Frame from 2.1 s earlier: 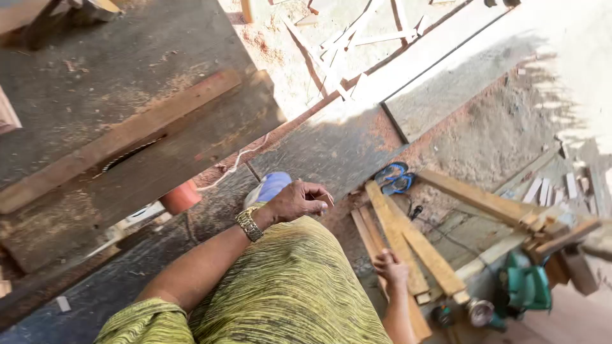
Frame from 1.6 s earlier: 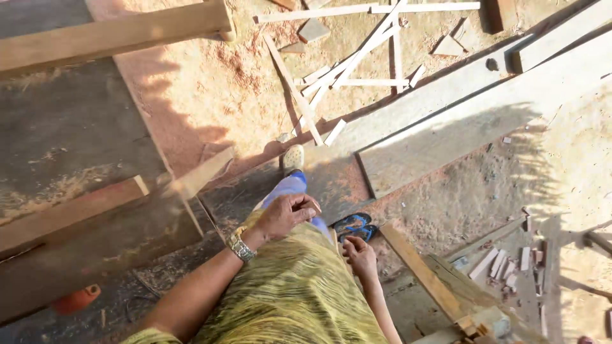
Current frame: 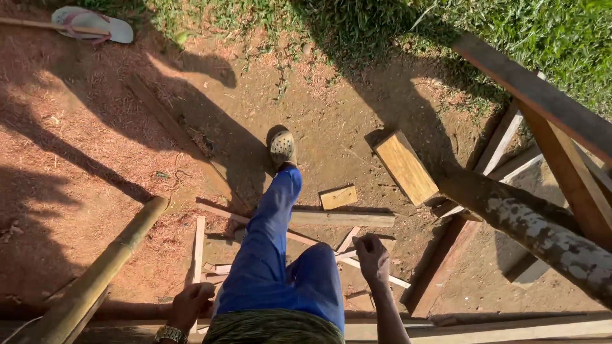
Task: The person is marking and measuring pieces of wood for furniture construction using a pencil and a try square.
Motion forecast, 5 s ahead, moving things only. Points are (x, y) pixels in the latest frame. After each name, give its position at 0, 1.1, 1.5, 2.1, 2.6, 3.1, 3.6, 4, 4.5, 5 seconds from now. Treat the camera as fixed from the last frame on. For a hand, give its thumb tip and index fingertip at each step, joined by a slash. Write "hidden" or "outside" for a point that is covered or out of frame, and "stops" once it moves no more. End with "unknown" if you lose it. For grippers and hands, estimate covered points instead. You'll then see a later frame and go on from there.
yellow pencil: hidden outside outside (292, 66) (246, 251) (188, 324) outside outside outside outside
right hand: (355, 235)/(359, 237) outside outside (303, 77)/(303, 73) (266, 255)/(263, 247) (205, 326)/(201, 320) outside outside outside outside

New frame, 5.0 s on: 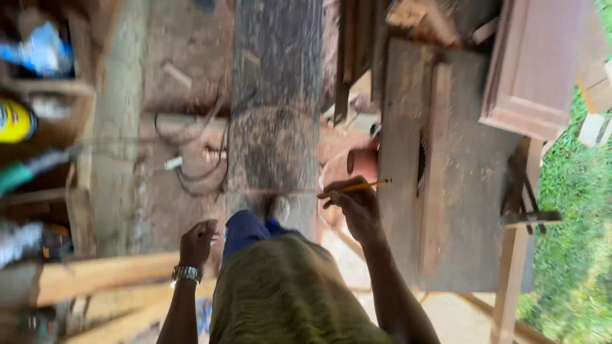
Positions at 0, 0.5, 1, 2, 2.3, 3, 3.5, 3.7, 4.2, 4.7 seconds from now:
yellow pencil: (356, 187) (331, 44) outside outside outside outside outside outside outside outside
small square wood block: hidden (232, 83) outside outside outside outside outside outside outside outside
left hand: (213, 223)/(217, 222) (227, 81)/(234, 86) outside outside outside outside outside outside outside outside
right hand: (335, 193)/(336, 188) (312, 49)/(310, 48) outside outside outside outside outside outside outside outside

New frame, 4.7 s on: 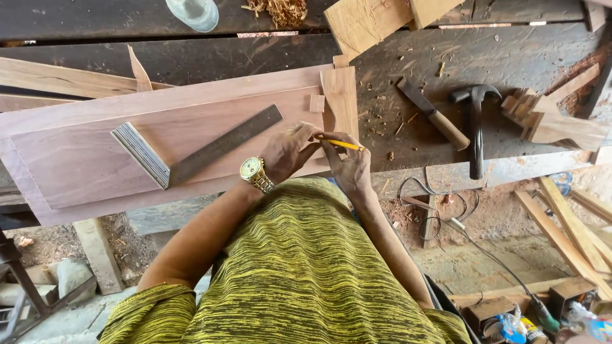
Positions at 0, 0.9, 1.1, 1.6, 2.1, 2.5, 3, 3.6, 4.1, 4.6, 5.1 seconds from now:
yellow pencil: (339, 143) (281, 103) (284, 101) (288, 96) (294, 94) (295, 94) (298, 96) (298, 98) stops
small square wood block: (317, 103) (318, 99) (317, 97) (315, 91) stops
left hand: (317, 146)/(319, 133) (296, 103)/(293, 96) (298, 99)/(294, 95) (301, 96)/(296, 87) (306, 93)/(304, 84) (307, 93)/(306, 82) (307, 92)/(307, 82) (308, 94)/(307, 84) stops
right hand: (322, 145)/(321, 136) (308, 108)/(327, 106) (310, 105)/(326, 103) (309, 102)/(322, 94) (311, 101)/(325, 95) (325, 109)/(329, 93) (329, 106)/(313, 89) (309, 100)/(325, 98) stops

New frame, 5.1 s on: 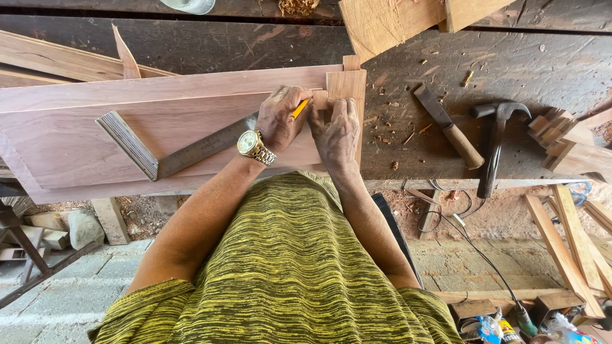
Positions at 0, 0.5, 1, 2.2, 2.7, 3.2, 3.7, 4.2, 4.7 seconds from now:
yellow pencil: (300, 108) (300, 110) (301, 109) (300, 110) (300, 111) (302, 115) (304, 117) (306, 121) (307, 122)
small square wood block: (320, 98) (320, 100) (321, 99) (320, 99) (320, 100) (321, 103) (321, 107) (323, 111) (323, 114)
left hand: (308, 104)/(307, 95) (309, 106)/(308, 96) (310, 105)/(309, 98) (309, 106)/(308, 98) (309, 108)/(308, 99) (309, 110)/(310, 103) (309, 114)/(309, 106) (311, 118)/(312, 109) (313, 121)/(313, 111)
right hand: (313, 106)/(329, 107) (312, 106)/(329, 107) (311, 107)/(329, 106) (326, 115)/(322, 96) (322, 114)/(322, 96) (322, 115)/(321, 99) (322, 118)/(321, 102) (323, 123)/(323, 108) (324, 125)/(325, 111)

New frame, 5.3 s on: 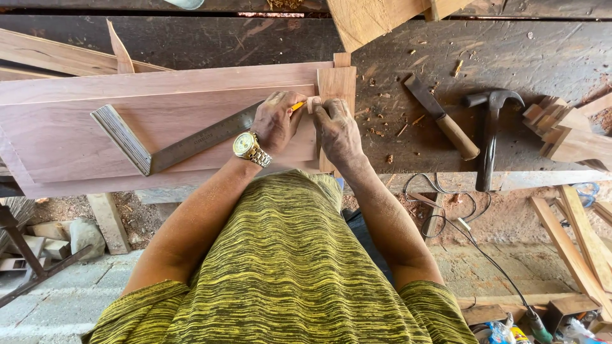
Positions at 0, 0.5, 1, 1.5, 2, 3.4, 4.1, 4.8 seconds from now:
yellow pencil: (296, 106) (297, 101) (297, 101) (297, 102) (299, 104) (304, 110) (306, 114) (310, 118)
small square wood block: (314, 103) (313, 103) (313, 102) (313, 103) (314, 104) (317, 112) (319, 113) (321, 119)
left hand: (303, 107)/(302, 100) (302, 104)/(303, 98) (303, 105)/(303, 98) (302, 106)/(301, 99) (302, 109)/(303, 100) (307, 116)/(307, 107) (307, 118)/(308, 107) (310, 122)/(311, 114)
right hand: (318, 116)/(315, 102) (322, 117)/(315, 100) (321, 118)/(316, 100) (322, 118)/(317, 99) (322, 118)/(316, 101) (321, 123)/(318, 109) (322, 125)/(320, 115) (323, 128)/(320, 113)

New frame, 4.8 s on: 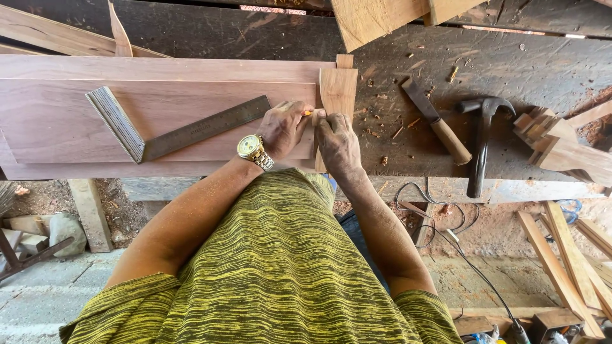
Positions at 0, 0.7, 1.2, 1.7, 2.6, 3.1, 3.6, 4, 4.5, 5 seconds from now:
yellow pencil: (308, 113) (310, 117) (312, 117) (311, 117) (313, 120) (313, 122) (305, 122) (288, 134) (271, 162) (293, 187)
small square wood block: (319, 115) (322, 119) (322, 120) (322, 121) (324, 123) (324, 125) (323, 130) (343, 144) (318, 168) (305, 184)
left hand: (308, 117)/(309, 109) (310, 122)/(312, 110) (312, 122)/(313, 111) (313, 121)/(312, 111) (315, 124)/(313, 118) (317, 125)/(314, 117) (309, 122)/(307, 127) (297, 141)/(296, 134) (282, 177)/(282, 167) (292, 209)/(296, 191)
right hand: (321, 124)/(318, 109) (323, 130)/(323, 116) (332, 137)/(325, 115) (331, 136)/(323, 113) (332, 142)/(326, 115) (332, 145)/(326, 118) (333, 147)/(328, 128) (349, 153)/(350, 144) (322, 175)/(324, 170) (303, 195)/(298, 187)

